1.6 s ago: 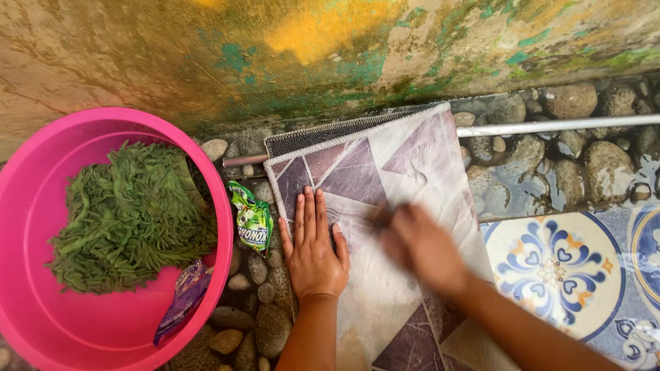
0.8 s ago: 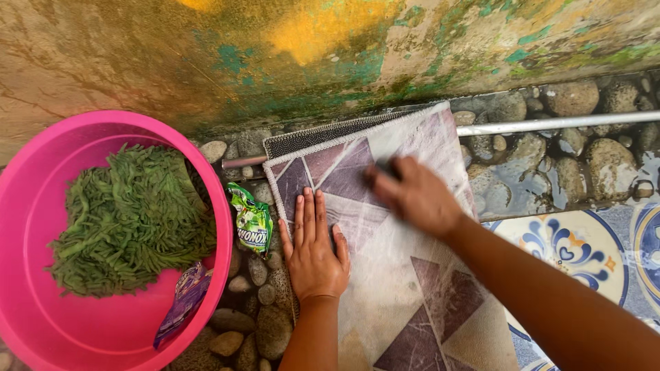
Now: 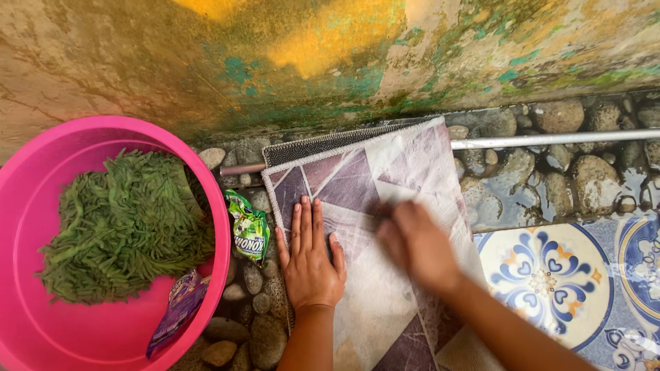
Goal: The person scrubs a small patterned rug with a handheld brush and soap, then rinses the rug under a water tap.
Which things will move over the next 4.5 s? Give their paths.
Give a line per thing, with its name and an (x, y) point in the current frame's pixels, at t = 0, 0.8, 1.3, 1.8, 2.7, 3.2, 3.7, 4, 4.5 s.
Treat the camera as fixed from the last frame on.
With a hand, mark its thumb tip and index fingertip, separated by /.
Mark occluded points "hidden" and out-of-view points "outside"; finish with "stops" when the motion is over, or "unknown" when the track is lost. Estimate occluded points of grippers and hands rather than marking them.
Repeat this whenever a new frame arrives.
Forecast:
black scrub brush: (384, 212) (367, 200) (369, 268) (367, 266) (420, 179) (412, 161) (403, 158) (344, 236) (362, 244)
right hand: (382, 231)/(388, 215) (366, 216)/(373, 210) (371, 292)/(353, 272) (355, 288)/(354, 261) (408, 183)/(418, 164) (395, 176)/(397, 152) (384, 180)/(385, 161) (334, 258)/(329, 231) (350, 262)/(346, 235)

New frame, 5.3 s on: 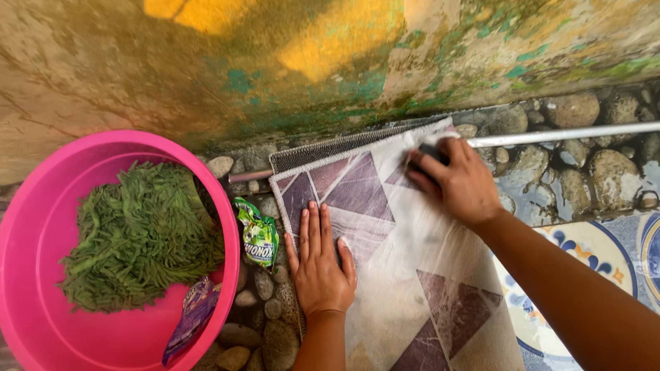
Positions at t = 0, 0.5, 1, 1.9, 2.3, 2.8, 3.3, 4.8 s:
black scrub brush: (429, 159) (391, 193) (395, 227) (372, 243) (414, 170) (417, 173) (388, 167) (485, 188)
left hand: (340, 240)/(319, 204) (339, 242)/(322, 205) (338, 241)/(321, 205) (341, 239)/(322, 204) (341, 240)/(324, 205) (340, 241)/(322, 205) (337, 240)/(319, 205) (330, 241)/(305, 206)
right hand: (410, 174)/(409, 153) (385, 211)/(370, 198) (395, 244)/(392, 230) (365, 262)/(367, 238) (404, 174)/(410, 150) (401, 185)/(403, 163) (372, 182)/(374, 160) (458, 204)/(489, 179)

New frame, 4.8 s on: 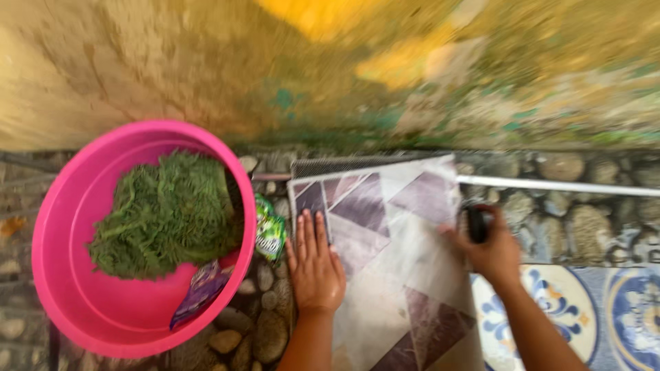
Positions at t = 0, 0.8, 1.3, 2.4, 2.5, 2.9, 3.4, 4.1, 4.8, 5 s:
black scrub brush: (475, 223) outside outside (443, 240) (443, 241) (451, 244) (453, 246) (478, 268) stops
purple and grey triangle-patterned rug: (384, 272) (360, 216) (518, 282) (413, 279) stops
green soap packet: (268, 229) (268, 229) (268, 229) (268, 229) (278, 213) (299, 228) (396, 278) (390, 283) (389, 274) (326, 252)
left hand: (331, 248)/(314, 214) (323, 243)/(367, 243) (334, 239)/(375, 226) (314, 244)/(294, 221) (315, 239)/(298, 231) (306, 234)/(290, 220) (385, 242)/(395, 234) (381, 250)/(388, 241) (394, 257)/(393, 255) (340, 254)/(325, 243)
right hand: (450, 233)/(480, 215) outside/(370, 270) (590, 354)/(574, 242) (415, 268)/(435, 214) (416, 269)/(432, 214) (419, 270)/(430, 216) (419, 270)/(427, 217) (397, 255)/(388, 229) (401, 253)/(398, 249) (421, 247)/(407, 246)

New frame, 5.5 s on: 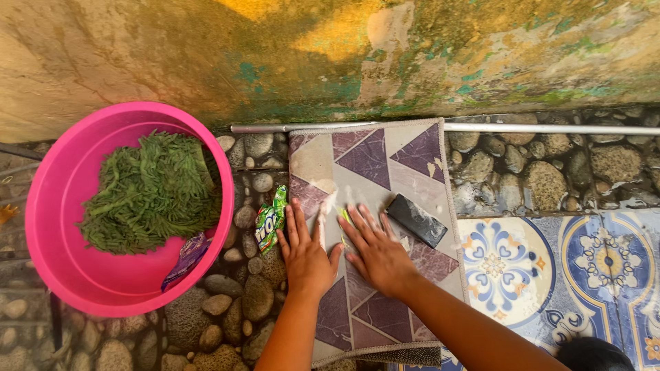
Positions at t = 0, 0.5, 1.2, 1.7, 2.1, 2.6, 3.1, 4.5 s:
black scrub brush: (417, 221) (417, 221) (470, 191) (346, 217) (331, 259) (342, 275) (356, 285) (338, 197)
left hand: (340, 247)/(317, 208) (337, 247)/(303, 206) (305, 237)/(293, 208) stops
right hand: (346, 258)/(340, 219) (351, 266)/(333, 228) (458, 205)/(491, 189) (358, 242)/(328, 223) (346, 265)/(312, 255) (338, 278)/(328, 260) (358, 296)/(348, 276) (333, 208)/(341, 196)

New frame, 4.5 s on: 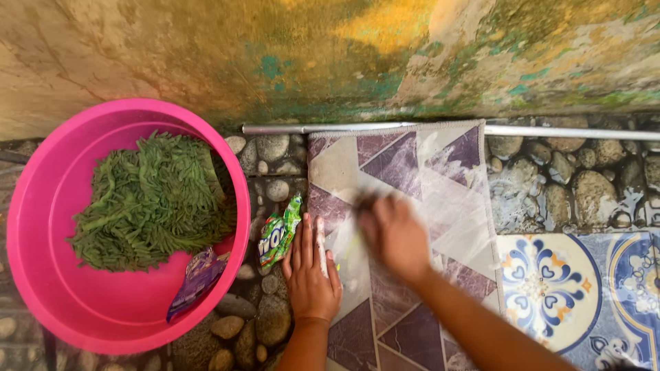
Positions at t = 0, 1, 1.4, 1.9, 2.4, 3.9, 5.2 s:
black scrub brush: (368, 205) (434, 187) (443, 182) (405, 156) (387, 202) (363, 234) (402, 183)
left hand: (327, 250)/(316, 217) (333, 253)/(315, 218) (321, 235)/(313, 213) (319, 240)/(307, 207) stops
right hand: (361, 217)/(369, 203) (428, 195)/(431, 188) (429, 197)/(433, 181) (399, 171)/(403, 152) (380, 217)/(372, 203) (359, 245)/(357, 238) (390, 192)/(397, 172)

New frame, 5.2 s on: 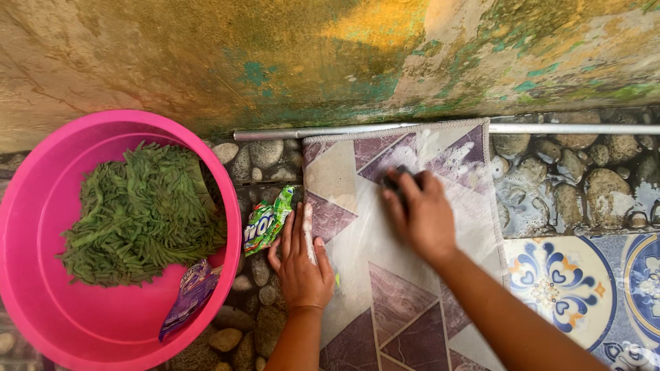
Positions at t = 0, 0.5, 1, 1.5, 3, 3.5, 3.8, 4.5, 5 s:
black scrub brush: (398, 182) (421, 178) (426, 193) (440, 143) (379, 252) (358, 281) (464, 185) (409, 212) (404, 181)
right hand: (386, 192)/(393, 171) (409, 193)/(413, 176) (407, 213)/(405, 192) (422, 164)/(420, 152) (381, 266)/(366, 253) (353, 295)/(357, 276) (449, 192)/(455, 172) (400, 218)/(404, 207) (396, 190)/(406, 173)

